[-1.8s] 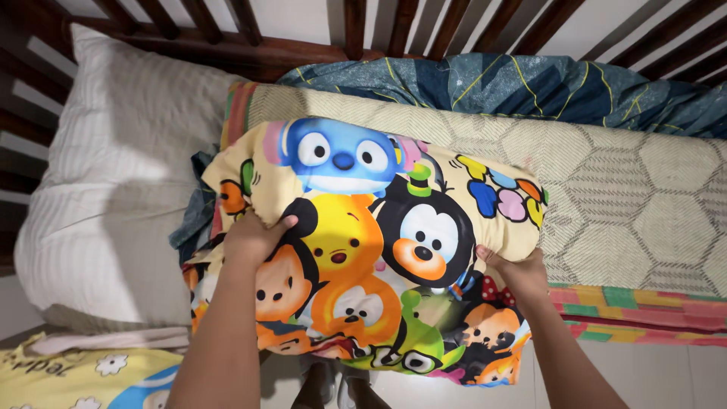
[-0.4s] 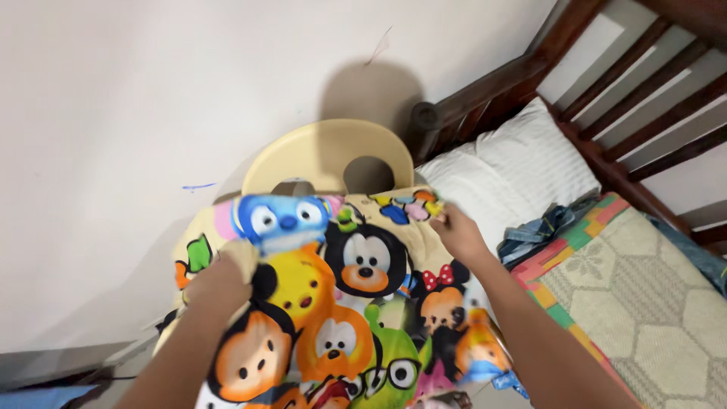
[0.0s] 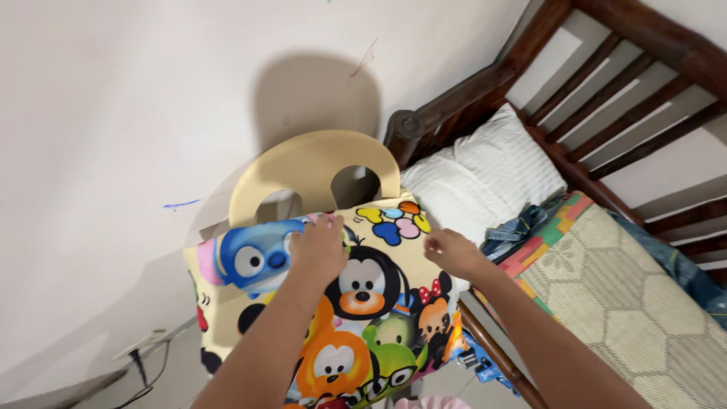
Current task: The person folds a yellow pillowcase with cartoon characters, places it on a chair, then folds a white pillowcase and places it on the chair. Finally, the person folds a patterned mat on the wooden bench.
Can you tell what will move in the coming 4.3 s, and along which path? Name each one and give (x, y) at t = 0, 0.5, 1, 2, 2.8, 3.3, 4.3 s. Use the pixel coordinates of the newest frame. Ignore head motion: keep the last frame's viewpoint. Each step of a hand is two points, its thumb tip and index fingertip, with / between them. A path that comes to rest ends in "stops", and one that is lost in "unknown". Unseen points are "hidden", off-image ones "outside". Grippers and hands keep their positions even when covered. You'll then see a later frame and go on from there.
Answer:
yellow cartoon-print pillow: (324, 301) (334, 285) stops
white pillow: (483, 187) (483, 187) (483, 187) (451, 143) (551, 133) outside outside
left hand: (341, 250)/(337, 222) (377, 219)/(379, 186) (381, 187)/(383, 160) (377, 184)/(379, 161) (469, 231)/(457, 176) (571, 169)/(538, 130) outside
right hand: (426, 252)/(429, 246) (469, 249)/(470, 239) (434, 212)/(427, 196) (426, 212)/(420, 213) (522, 199)/(531, 211) (657, 137)/(646, 169) outside

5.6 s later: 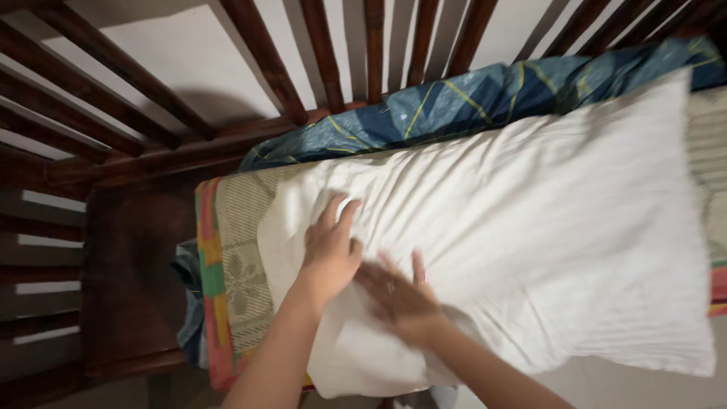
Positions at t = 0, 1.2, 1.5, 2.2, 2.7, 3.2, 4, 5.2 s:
white pillow: (488, 244) (438, 239) (443, 240) (450, 251) (443, 248) (461, 238) (490, 207) (492, 201)
left hand: (353, 243)/(357, 205) (408, 256)/(382, 201) (407, 264)/(387, 207) (422, 255)/(396, 210) (443, 244)/(411, 192) (538, 203)/(511, 158) (583, 201)/(563, 119) (666, 170)/(655, 130)
right hand: (374, 307)/(360, 275) (442, 205)/(452, 173) (495, 297)/(504, 267) (497, 273)/(503, 246) (501, 192)/(523, 160) (640, 323)/(645, 319) (671, 269)/(667, 260) (661, 246)/(678, 232)

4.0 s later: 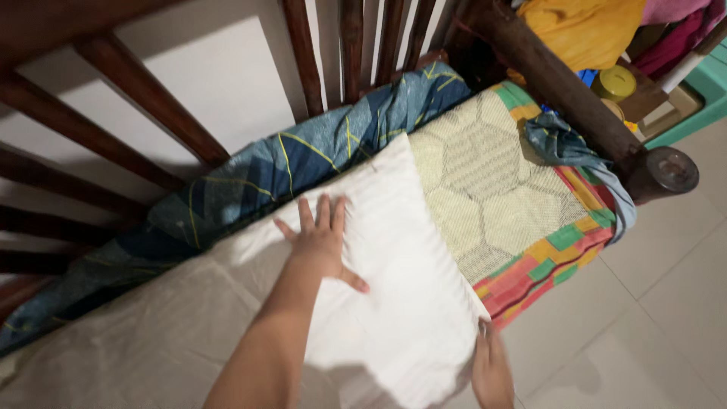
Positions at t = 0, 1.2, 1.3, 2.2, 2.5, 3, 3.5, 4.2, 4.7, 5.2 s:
white pillow: (278, 312) (285, 301) (290, 304) (285, 318) (256, 342) (251, 317) (264, 342) (275, 362) (254, 363) (249, 350)
left hand: (363, 294)/(338, 197) (447, 235)/(431, 193) (469, 293)/(472, 267) (466, 379)/(486, 353) (296, 263)/(290, 227) outside outside/(151, 391) outside (110, 366)/(151, 374) (141, 257)/(208, 269)
right hand: (480, 332)/(484, 314) (462, 313)/(478, 291) (495, 343)/(502, 321) (482, 375)/(499, 356) (313, 281)/(322, 240) (364, 382)/(384, 354) outside outside outside (337, 401)/(403, 349)

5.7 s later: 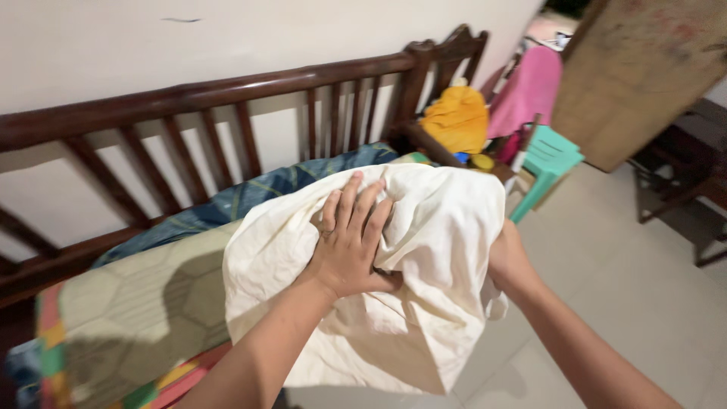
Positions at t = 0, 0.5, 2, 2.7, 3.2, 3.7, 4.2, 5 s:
white pillow: (375, 273) (427, 291) (315, 344) (301, 363) (268, 374) (286, 366) (324, 361) (361, 342)
left hand: (405, 279)/(390, 198) (428, 237)/(422, 206) (189, 345)/(197, 325) (257, 346)/(252, 315) (282, 340)/(273, 310) outside/(380, 370) (390, 315)/(395, 291) (414, 326)/(403, 288)
right hand: (463, 222)/(468, 204) (470, 212)/(471, 193) outside outside (315, 389)/(327, 355) (358, 312)/(368, 280) outside outside

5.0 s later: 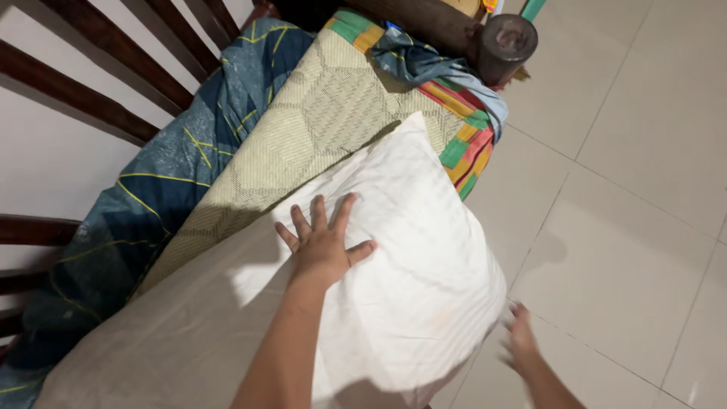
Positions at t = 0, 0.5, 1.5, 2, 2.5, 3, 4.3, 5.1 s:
white pillow: (307, 295) (343, 306) (222, 383) outside outside outside hidden outside
left hand: (375, 248)/(350, 196) (363, 245)/(334, 198) (169, 321)/(158, 306) outside outside outside unknown
right hand: (508, 291)/(499, 294) (421, 216)/(422, 187) (207, 331)/(219, 288) (140, 365)/(137, 320) outside (244, 345)/(251, 287) unknown

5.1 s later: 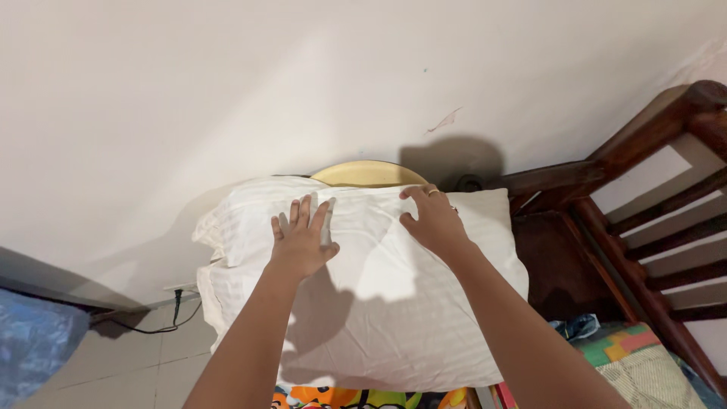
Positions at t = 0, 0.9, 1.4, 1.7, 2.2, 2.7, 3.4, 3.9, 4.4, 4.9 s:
white pillow: (363, 278) outside stops
folded patterned mat with blue sheet: (636, 375) (636, 375) (636, 375) (636, 375) (636, 375) outside outside outside outside outside
left hand: (337, 250)/(326, 203) (542, 337)/(560, 289) outside outside outside outside outside outside outside outside
right hand: (407, 220)/(407, 199) outside outside outside outside outside unknown

